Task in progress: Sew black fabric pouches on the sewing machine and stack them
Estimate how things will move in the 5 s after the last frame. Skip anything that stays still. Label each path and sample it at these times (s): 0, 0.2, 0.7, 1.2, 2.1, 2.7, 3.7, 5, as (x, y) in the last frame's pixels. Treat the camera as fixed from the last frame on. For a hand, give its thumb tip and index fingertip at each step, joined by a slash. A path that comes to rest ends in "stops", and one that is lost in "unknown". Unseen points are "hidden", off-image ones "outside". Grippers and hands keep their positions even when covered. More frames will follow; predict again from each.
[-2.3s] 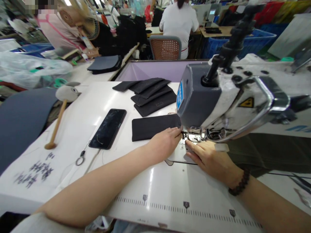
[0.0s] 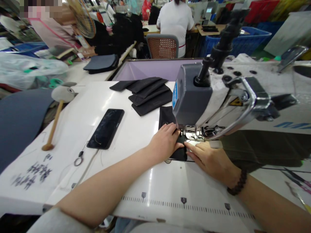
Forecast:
black fabric pouch: (171, 131) (171, 131) (170, 130) (171, 130) (171, 127) (168, 114) (153, 134) (152, 141)
left hand: (184, 145)/(180, 133) (184, 145)/(180, 134) (184, 144)/(179, 133) (180, 164)/(179, 153) (178, 156)/(179, 155) (178, 142)/(178, 140) (180, 150)/(177, 145) (181, 156)/(180, 142)
right hand: (189, 152)/(185, 145) (189, 151)/(185, 144) (189, 151)/(184, 143) (193, 159)/(190, 157) (187, 165)/(183, 155) (185, 151)/(183, 141) (187, 152)/(184, 141) unknown

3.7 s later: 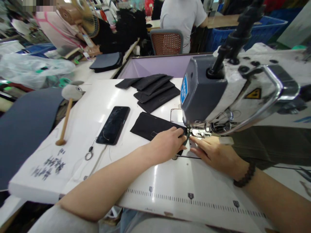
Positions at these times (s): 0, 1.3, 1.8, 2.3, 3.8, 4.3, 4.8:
black fabric pouch: (158, 130) (157, 136) (158, 141) (158, 144) (161, 140) (161, 127) (162, 119)
left hand: (186, 147)/(183, 142) (187, 152)/(186, 139) (190, 154)/(185, 140) (190, 154)/(184, 141) (186, 161)/(188, 158) (183, 146)/(188, 142) (182, 136)/(187, 136)

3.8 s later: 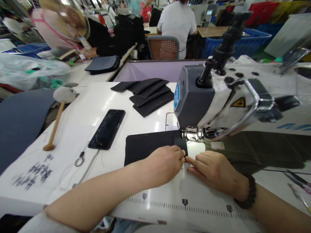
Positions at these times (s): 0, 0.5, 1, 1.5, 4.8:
black fabric pouch: (155, 146) (155, 132) (155, 125) (146, 128) (152, 112)
left hand: (181, 166)/(182, 163) (178, 151)/(183, 147) (177, 141)/(182, 140) (167, 140)/(167, 140) outside
right hand: (189, 168)/(187, 162) (188, 152)/(185, 144) (188, 153)/(185, 144) (190, 155)/(186, 147) outside

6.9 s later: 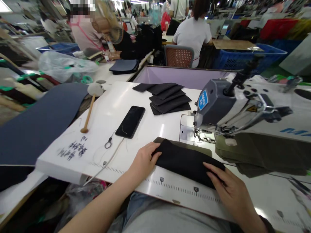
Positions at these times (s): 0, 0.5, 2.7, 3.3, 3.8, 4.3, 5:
olive fabric panel with black backing: (187, 162) (185, 160) (181, 156) (180, 154) (182, 156) (180, 157) (179, 157)
left hand: (159, 151)/(163, 150) (155, 151)/(156, 154) (153, 155)/(162, 148) (152, 151)/(159, 145) (154, 148)/(159, 146) (156, 148)/(160, 145) (157, 147)/(160, 145)

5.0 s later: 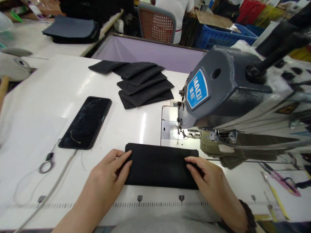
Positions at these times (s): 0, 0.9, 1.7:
left hand: (130, 160)/(135, 153) (162, 166)/(159, 152) (139, 176)/(150, 161)
right hand: (191, 164)/(185, 160) (166, 177)/(166, 158) (165, 181)/(168, 158)

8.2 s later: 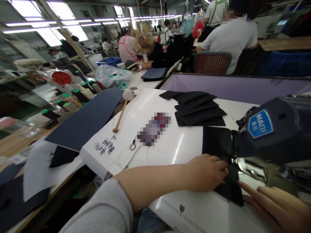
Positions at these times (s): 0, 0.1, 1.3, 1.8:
olive fabric panel with black backing: (221, 159) (223, 160) (221, 155) (220, 152)

